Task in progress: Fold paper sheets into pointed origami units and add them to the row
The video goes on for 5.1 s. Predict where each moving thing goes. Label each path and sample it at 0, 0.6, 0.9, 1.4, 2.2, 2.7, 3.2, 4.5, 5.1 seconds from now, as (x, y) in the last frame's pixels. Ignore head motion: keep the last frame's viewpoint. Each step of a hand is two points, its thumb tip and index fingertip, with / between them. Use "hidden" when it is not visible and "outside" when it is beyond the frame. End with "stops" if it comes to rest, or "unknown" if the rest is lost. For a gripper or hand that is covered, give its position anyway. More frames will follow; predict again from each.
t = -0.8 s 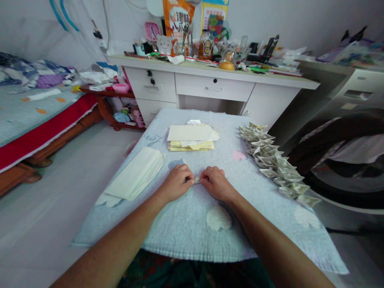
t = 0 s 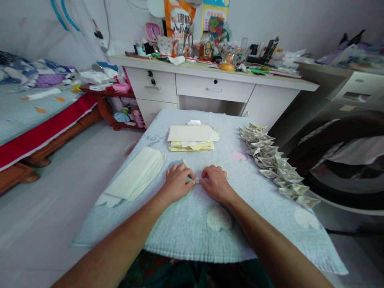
left hand: (193, 181)/(193, 179) (197, 183)/(195, 181) (197, 185)/(198, 182) (197, 179)/(196, 178) (201, 181)/(198, 182) (201, 177)/(199, 178) (202, 179)/(200, 180) (200, 175)/(198, 178) (201, 179)/(199, 182)
right hand: (201, 180)/(203, 178) (202, 182)/(202, 182) (202, 184)/(202, 185) (200, 181)/(200, 182) (200, 179)/(201, 186) (198, 182)/(203, 186) (197, 182)/(205, 189) (200, 178)/(203, 183) (203, 175)/(206, 182)

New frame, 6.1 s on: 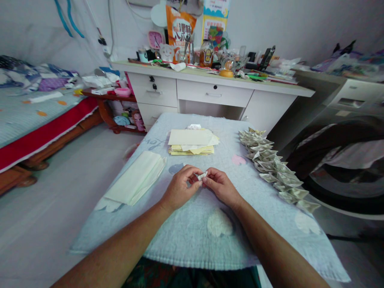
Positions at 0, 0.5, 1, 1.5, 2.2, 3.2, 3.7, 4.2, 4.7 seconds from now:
left hand: (200, 182)/(202, 174) (195, 182)/(201, 175) (199, 177)/(200, 176) (197, 179)/(201, 181) (197, 177)/(200, 177) (195, 171)/(195, 172) (191, 168)/(188, 168) (196, 172)/(193, 171) (200, 180)/(199, 180)
right hand: (202, 179)/(206, 181) (203, 178)/(205, 179) (203, 179)/(205, 179) (202, 180)/(204, 180) (204, 178)/(205, 177) (206, 178)/(207, 175) (209, 178)/(206, 173) (203, 181)/(202, 181) (203, 182)/(201, 182)

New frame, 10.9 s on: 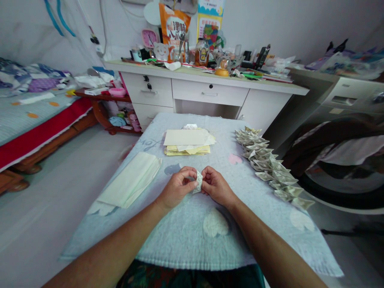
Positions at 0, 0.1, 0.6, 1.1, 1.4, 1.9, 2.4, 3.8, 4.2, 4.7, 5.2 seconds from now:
small pointed origami unit: (199, 182) (199, 182) (200, 182) (194, 182) (193, 182) (196, 178) (197, 178) (272, 155) (267, 156) (268, 158) hidden
left hand: (198, 183)/(199, 182) (199, 183)/(199, 181) (197, 179)/(197, 177) (194, 177)/(190, 180) (191, 180)/(188, 180) (197, 178)/(195, 172) (196, 179)/(197, 173) (190, 173)/(190, 167) (191, 175)/(192, 170) (191, 176)/(193, 172) (186, 172)/(187, 170)
right hand: (195, 183)/(203, 179) (196, 183)/(203, 180) (199, 180)/(203, 181) (199, 182)/(200, 180) (194, 187)/(198, 181) (195, 187)/(199, 180) (196, 184)/(200, 179) (278, 152)/(273, 153) (271, 156)/(265, 156) (270, 153)/(264, 152) (209, 156)/(206, 154)

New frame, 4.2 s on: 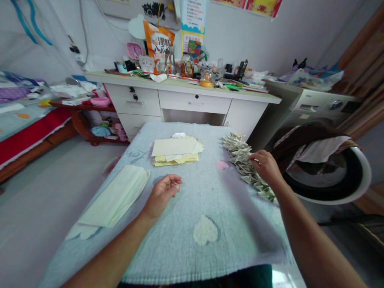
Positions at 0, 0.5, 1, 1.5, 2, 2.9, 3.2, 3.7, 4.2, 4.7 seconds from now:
cream paper sheet with writing: (174, 146) (174, 146) (174, 146) (173, 146) (173, 146) (167, 145) (165, 161) (184, 181) (187, 179) (188, 174)
left hand: (179, 186)/(181, 180) (180, 186)/(181, 182) (174, 182)/(175, 180) (169, 179)/(170, 177) (170, 180)/(171, 179) (174, 184)/(174, 175) (171, 181)/(157, 165) (173, 187)/(175, 185) (173, 188)/(175, 184) (173, 184)/(174, 182)
right hand: (252, 160)/(248, 161) (251, 158)/(247, 157) (197, 164)/(195, 163) (171, 161)/(170, 158) (175, 155)/(174, 156) (174, 144)/(176, 147) (173, 167)/(173, 170) (199, 190)/(199, 190) (202, 187)/(195, 180) (200, 183)/(196, 184)

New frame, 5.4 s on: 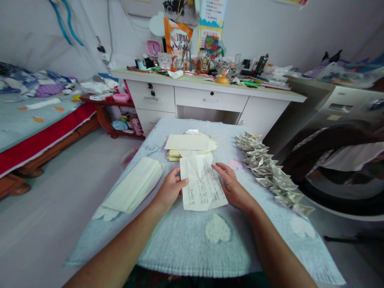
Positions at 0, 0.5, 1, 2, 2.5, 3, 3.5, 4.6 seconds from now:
left hand: (190, 180)/(187, 172) (179, 182)/(182, 165) (196, 188)/(199, 182) (200, 196)/(204, 194) (198, 190)/(201, 189) (198, 191)/(201, 186) (196, 188)/(187, 163) (190, 175)/(187, 171)
right hand: (220, 185)/(212, 167) (217, 189)/(210, 189) (215, 186)/(212, 183) (217, 180)/(220, 167) (214, 180)/(212, 169) (208, 175)/(205, 166) (210, 176)/(210, 176) (206, 180)/(208, 182)

